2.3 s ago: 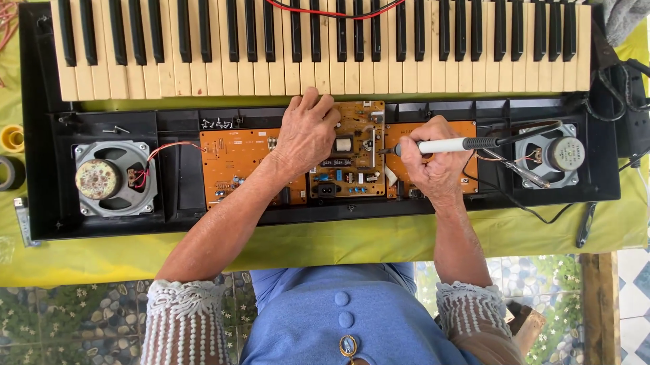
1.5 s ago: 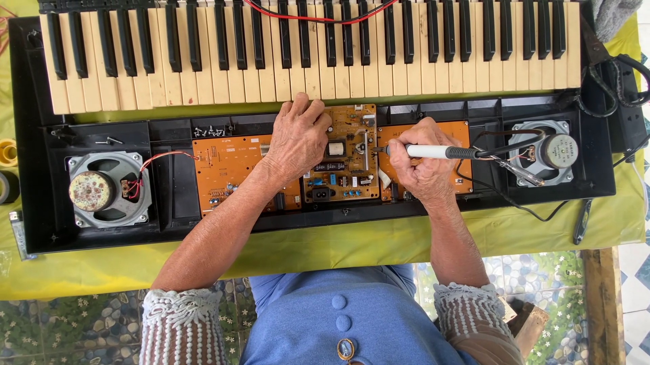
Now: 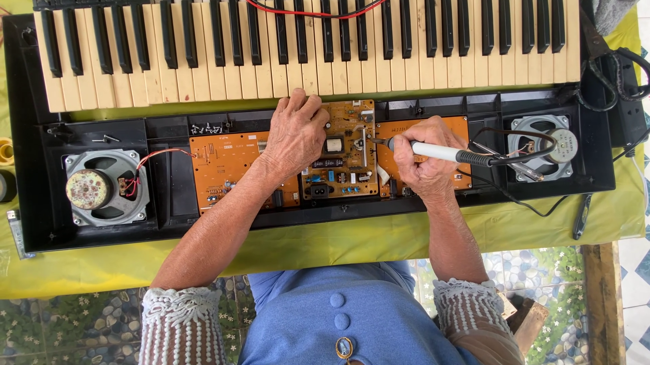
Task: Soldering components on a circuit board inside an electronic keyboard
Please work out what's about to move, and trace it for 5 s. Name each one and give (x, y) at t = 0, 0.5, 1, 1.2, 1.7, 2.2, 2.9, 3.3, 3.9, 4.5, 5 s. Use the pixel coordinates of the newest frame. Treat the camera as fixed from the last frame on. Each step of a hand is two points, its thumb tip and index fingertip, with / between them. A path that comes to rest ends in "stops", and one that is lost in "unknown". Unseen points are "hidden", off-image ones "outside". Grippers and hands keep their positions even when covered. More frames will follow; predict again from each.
white and grey soldering iron: (428, 150) (426, 148) (434, 154) (429, 151) (421, 149) (416, 151) (417, 153) (428, 157) (440, 160) (445, 157) (427, 156)
right hand: (399, 131)/(404, 140) (399, 131)/(404, 138) (404, 134)/(408, 141) (398, 134)/(405, 142) (392, 134)/(399, 144) (386, 136)/(394, 144) (386, 139)/(394, 145) (395, 141)/(404, 147) (403, 141)/(408, 147) (414, 142)/(416, 149) (397, 140)/(404, 152)

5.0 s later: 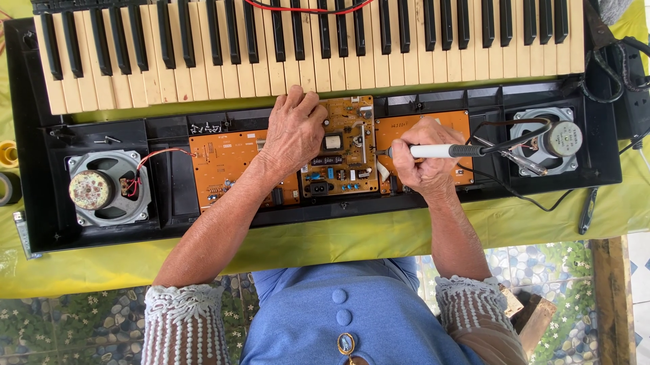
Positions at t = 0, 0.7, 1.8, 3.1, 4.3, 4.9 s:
right hand: (395, 136)/(402, 148) (390, 138)/(397, 148) (385, 141)/(394, 153) stops

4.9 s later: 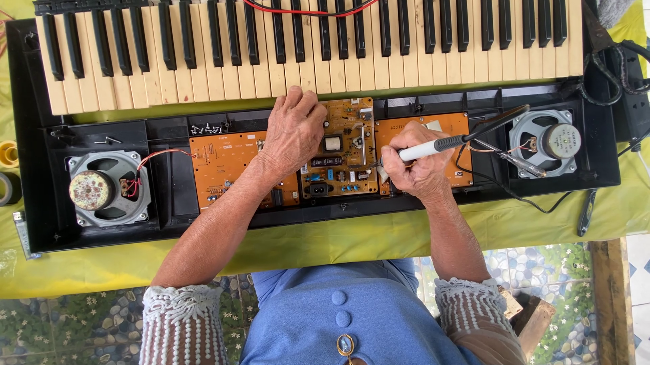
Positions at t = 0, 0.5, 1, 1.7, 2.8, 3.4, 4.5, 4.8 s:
white and grey soldering iron: (414, 152) (415, 151) (415, 150) (416, 149) (406, 154) (407, 160) (409, 197) (412, 191)
right hand: (381, 143)/(392, 154) (383, 143)/(393, 153) (382, 142)/(392, 153) (382, 141)/(391, 152) (375, 144)/(381, 151) (373, 147)/(380, 152) (363, 172)/(371, 174) (368, 167)/(376, 174)

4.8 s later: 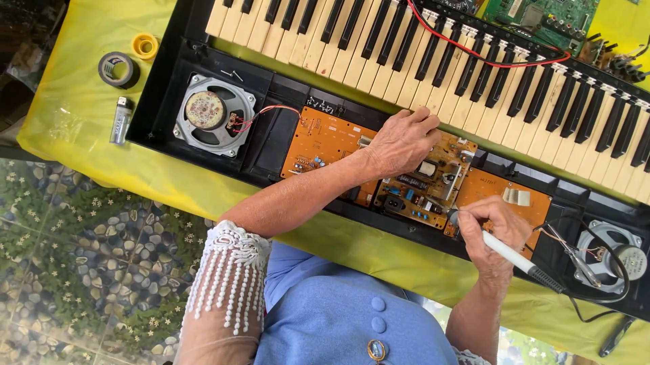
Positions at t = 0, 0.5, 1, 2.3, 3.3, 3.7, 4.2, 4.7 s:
white and grey soldering iron: (499, 247) (489, 256) (490, 265) (483, 260) (469, 250) (502, 279) (460, 278) (464, 300)
right hand: (463, 207)/(467, 217) (460, 214)/(465, 228) (462, 226)/(467, 229) (457, 216)/(464, 214) (448, 211)/(451, 211) (479, 233)/(483, 233) (439, 235)/(445, 233) (450, 261)/(452, 259)

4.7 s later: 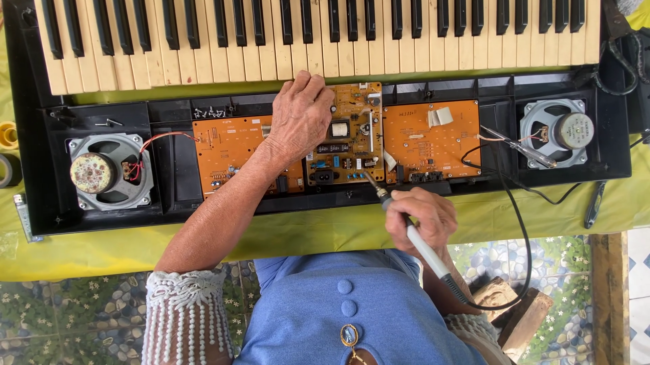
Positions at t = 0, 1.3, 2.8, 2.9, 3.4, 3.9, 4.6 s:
white and grey soldering iron: (417, 240) (428, 229) (424, 233) (423, 234) (416, 238) (423, 236) (477, 203)
right hand: (392, 209)/(394, 206) (402, 196)/(405, 193) (406, 194)/(406, 196) (405, 196)/(406, 196) (401, 202)/(401, 202) (406, 201)/(402, 199) (438, 185)/(449, 169)

